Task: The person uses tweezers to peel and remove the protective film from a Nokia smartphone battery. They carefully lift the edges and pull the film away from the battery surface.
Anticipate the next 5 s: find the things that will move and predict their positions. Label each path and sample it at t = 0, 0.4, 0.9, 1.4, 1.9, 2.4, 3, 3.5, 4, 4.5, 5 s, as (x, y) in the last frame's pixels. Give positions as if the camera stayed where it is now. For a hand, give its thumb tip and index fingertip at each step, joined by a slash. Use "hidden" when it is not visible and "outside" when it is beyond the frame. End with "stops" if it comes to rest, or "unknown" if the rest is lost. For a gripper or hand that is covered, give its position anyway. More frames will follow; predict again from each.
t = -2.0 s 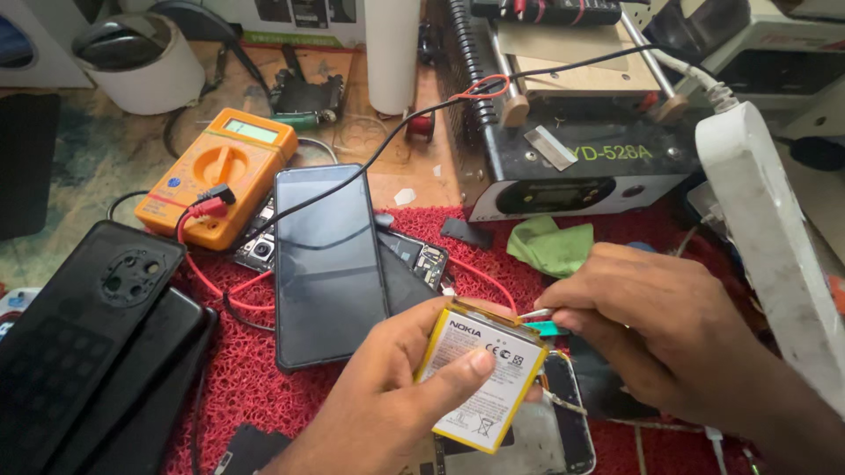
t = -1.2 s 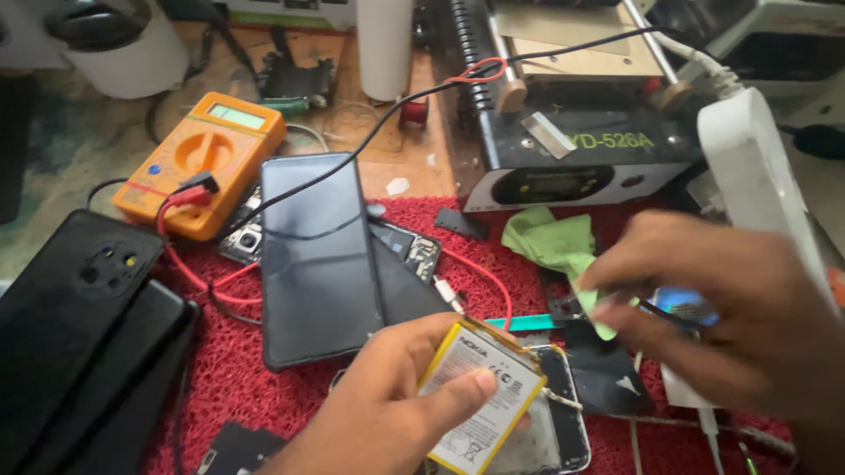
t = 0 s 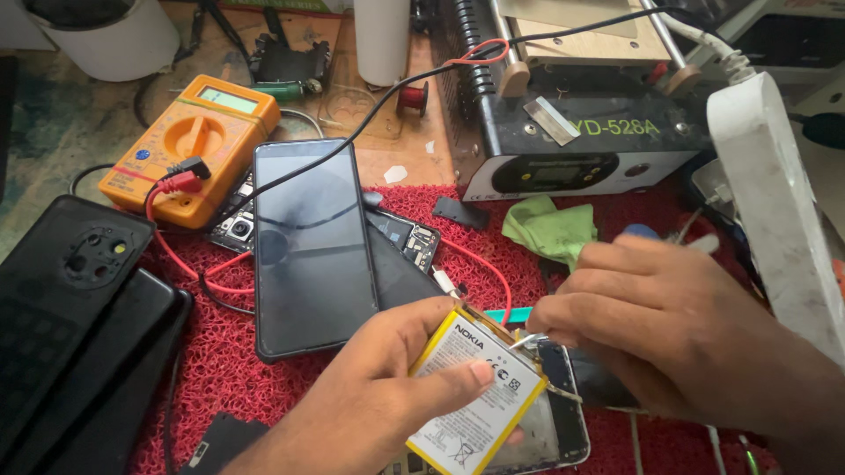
Nokia battery with yellow edges: (471, 395) (475, 399) (474, 397) (476, 400) (476, 400) (480, 404) (480, 406) (482, 408) (479, 405) (479, 399) (480, 398)
metal tweezers: (531, 340) (534, 350) (528, 348) (531, 351) (530, 349) (531, 350) (524, 344) (523, 336) (534, 315) (570, 319) hidden
strip of amber protective film: (494, 329) (499, 337) (495, 337) (504, 345) (505, 346) (507, 350) (505, 346) (506, 339) (515, 319) (541, 304) (547, 299)
left hand: (487, 371)/(513, 353) (495, 383)/(519, 352) (496, 384)/(520, 364) (496, 393)/(523, 374) (498, 394)/(524, 375) (497, 400)/(520, 381) (497, 400)/(518, 375) (498, 399)/(511, 365) (501, 397)/(520, 372) (498, 399)/(513, 386) (497, 400)/(514, 383)
right hand: (561, 344)/(551, 318) (569, 361)/(546, 337) (578, 362)/(542, 328) (587, 361)/(556, 333) (584, 365)/(557, 333) (580, 360)/(557, 335) (573, 354)/(546, 323) (568, 347)/(542, 315) (554, 329)/(546, 302) (537, 342)/(514, 332) (570, 313)/(554, 301)

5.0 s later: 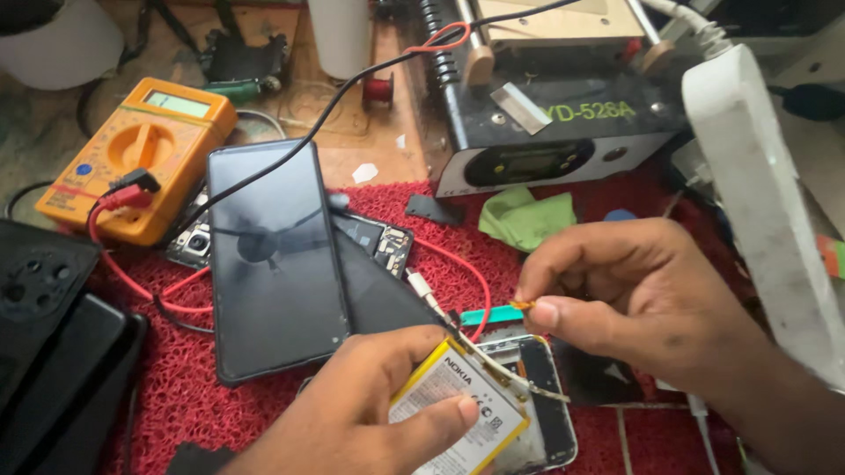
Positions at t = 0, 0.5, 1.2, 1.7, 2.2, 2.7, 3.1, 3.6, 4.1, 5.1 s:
Nokia battery with yellow edges: (452, 416) (497, 450) (498, 471) outside outside outside outside outside outside (518, 468)
metal tweezers: hidden hidden hidden (518, 348) (514, 316) (528, 331) (529, 328) (528, 329) (575, 323) (615, 294)
strip of amber protective film: (522, 305) (509, 336) (479, 338) (457, 339) (449, 320) (451, 330) (448, 337) (395, 309) (415, 272) hidden
left hand: (473, 412)/(493, 391) (505, 419)/(483, 381) (470, 401)/(456, 401) (454, 363)/(439, 372) (457, 358)/(444, 367) (451, 370)/(442, 378) (456, 385)/(447, 388) (379, 335)/(384, 339) (434, 325)/(429, 308) outside/(498, 351)
right hand: (544, 318)/(528, 306) (537, 350)/(521, 344) (531, 456)/(508, 446) (513, 367)/(510, 346) (518, 341)/(537, 304) (548, 382)/(536, 335) (535, 355)/(535, 322) (534, 349)/(536, 319) (528, 331)/(519, 296) (560, 254)/(553, 246)

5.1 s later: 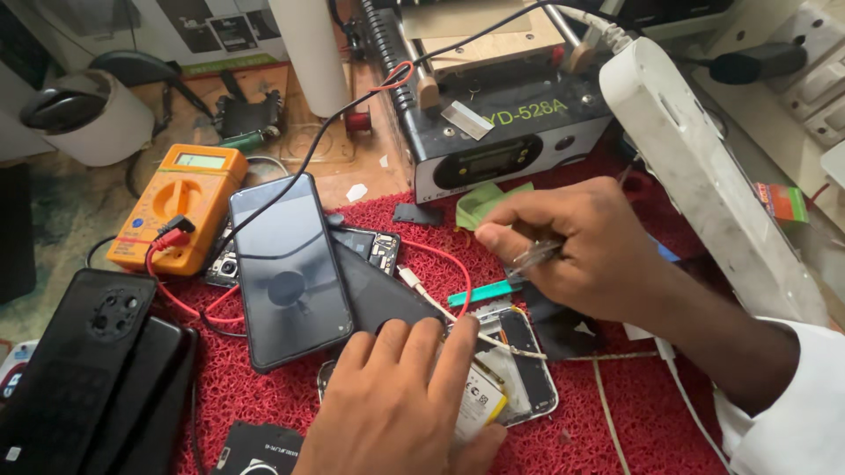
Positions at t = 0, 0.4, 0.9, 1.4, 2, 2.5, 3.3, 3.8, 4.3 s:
Nokia battery with yellow edges: (475, 402) (454, 366) (460, 348) (468, 339) (462, 340) (463, 340) (441, 329) (445, 330) (443, 321)
metal tweezers: (536, 257) (539, 279) (520, 251) (549, 243) (526, 256) (515, 259) (494, 293) stops
left hand: (501, 438)/(457, 317) (500, 388)/(440, 293) (489, 374)/(438, 294) (500, 369)/(431, 314) (467, 334)/(429, 305) (494, 368)/(436, 316) (469, 354)/(425, 315) (470, 359)/(436, 324) (471, 357)/(434, 317)
right hand: (486, 233)/(485, 227) (482, 325)/(472, 327) (485, 304)/(487, 312) (496, 308)/(496, 321) (506, 320)/(520, 334) (494, 316)/(510, 330) (516, 294)/(488, 274) (511, 295)/(486, 277) (509, 294)/(488, 277)

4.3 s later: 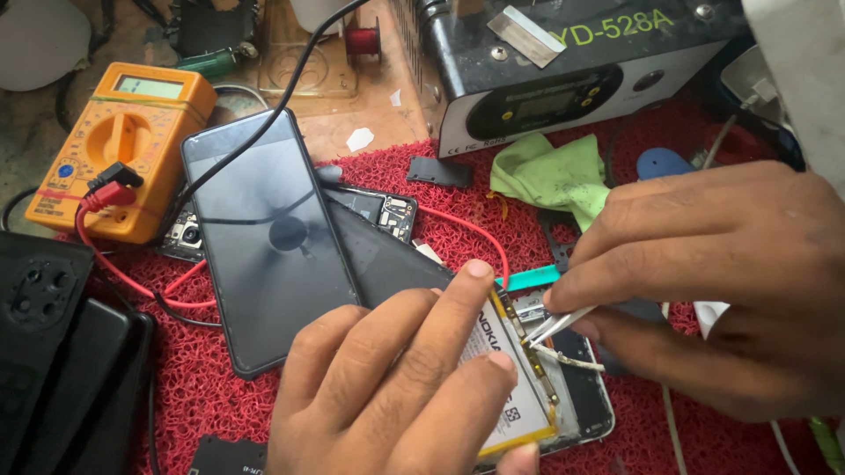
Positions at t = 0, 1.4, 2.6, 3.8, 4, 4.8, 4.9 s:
Nokia battery with yellow edges: (504, 376) (480, 368) (479, 362) (485, 388) (473, 372) stops
metal tweezers: (562, 321) (537, 310) (529, 314) (589, 346) (563, 329) (558, 326) (557, 324)
left hand: (549, 436)/(485, 359) (512, 409)/(470, 299) (523, 421)/(471, 292) (526, 448)/(478, 324) (512, 444)/(456, 318) (502, 408)/(442, 336) (505, 408)/(445, 334)
right hand: (591, 322)/(564, 299) (565, 325)/(549, 284) (539, 318)/(535, 287) (557, 371)/(558, 328) (552, 344)/(540, 283) (583, 331)/(559, 271) (577, 330)/(560, 273)

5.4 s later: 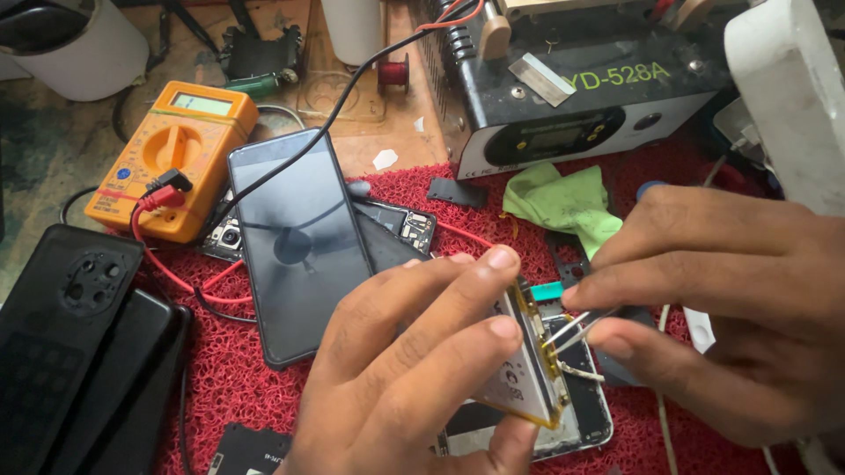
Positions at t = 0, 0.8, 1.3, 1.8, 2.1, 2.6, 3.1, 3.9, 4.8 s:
Nokia battery with yellow edges: (518, 369) (511, 384) (509, 384) (484, 367) (470, 375) (464, 379) (478, 380) (485, 365) (494, 359)
metal tweezers: (581, 325) (576, 349) (571, 348) (546, 328) (537, 319) (571, 333) (567, 341) (566, 321) (567, 327)
left hand: (537, 399)/(500, 320) (555, 439)/(501, 325) (558, 446)/(510, 316) (529, 441)/(462, 254) (530, 438)/(496, 288) (540, 448)/(453, 285) (572, 445)/(522, 272) (545, 426)/(466, 297) (553, 418)/(465, 313)
right hand: (597, 341)/(583, 294) (591, 353)/(585, 310) (590, 349)/(581, 318) (565, 331)/(545, 331) (568, 329)/(544, 317) (580, 353)/(558, 329) (580, 355)/(557, 335) (586, 329)/(563, 290) (587, 343)/(556, 301)

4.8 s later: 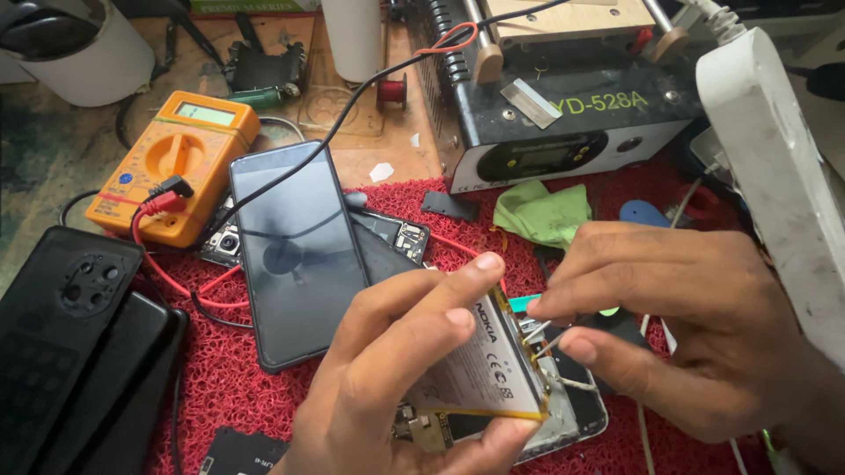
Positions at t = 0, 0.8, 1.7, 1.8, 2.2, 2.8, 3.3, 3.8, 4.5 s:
Nokia battery with yellow edges: (483, 362) (478, 367) (482, 392) (478, 392) (474, 391) (475, 388) (472, 379) (470, 385) (474, 393)
metal tweezers: (549, 335) (575, 303) (539, 346) (542, 351) (548, 350) (543, 348) (549, 350) (579, 351) (569, 373)
left hand: (537, 419)/(459, 317) (536, 438)/(445, 287) outside/(463, 295) outside/(465, 297) outside/(459, 300) outside/(467, 297) (526, 461)/(460, 298) (520, 465)/(457, 303) (524, 463)/(480, 303)
right hand: (567, 350)/(540, 310) (567, 332)/(566, 286) (549, 349)/(555, 314) (556, 354)/(562, 314) (563, 358)/(567, 319) (558, 347)/(564, 312) (562, 359)/(559, 323) (570, 348)/(574, 311) (576, 369)/(575, 338)

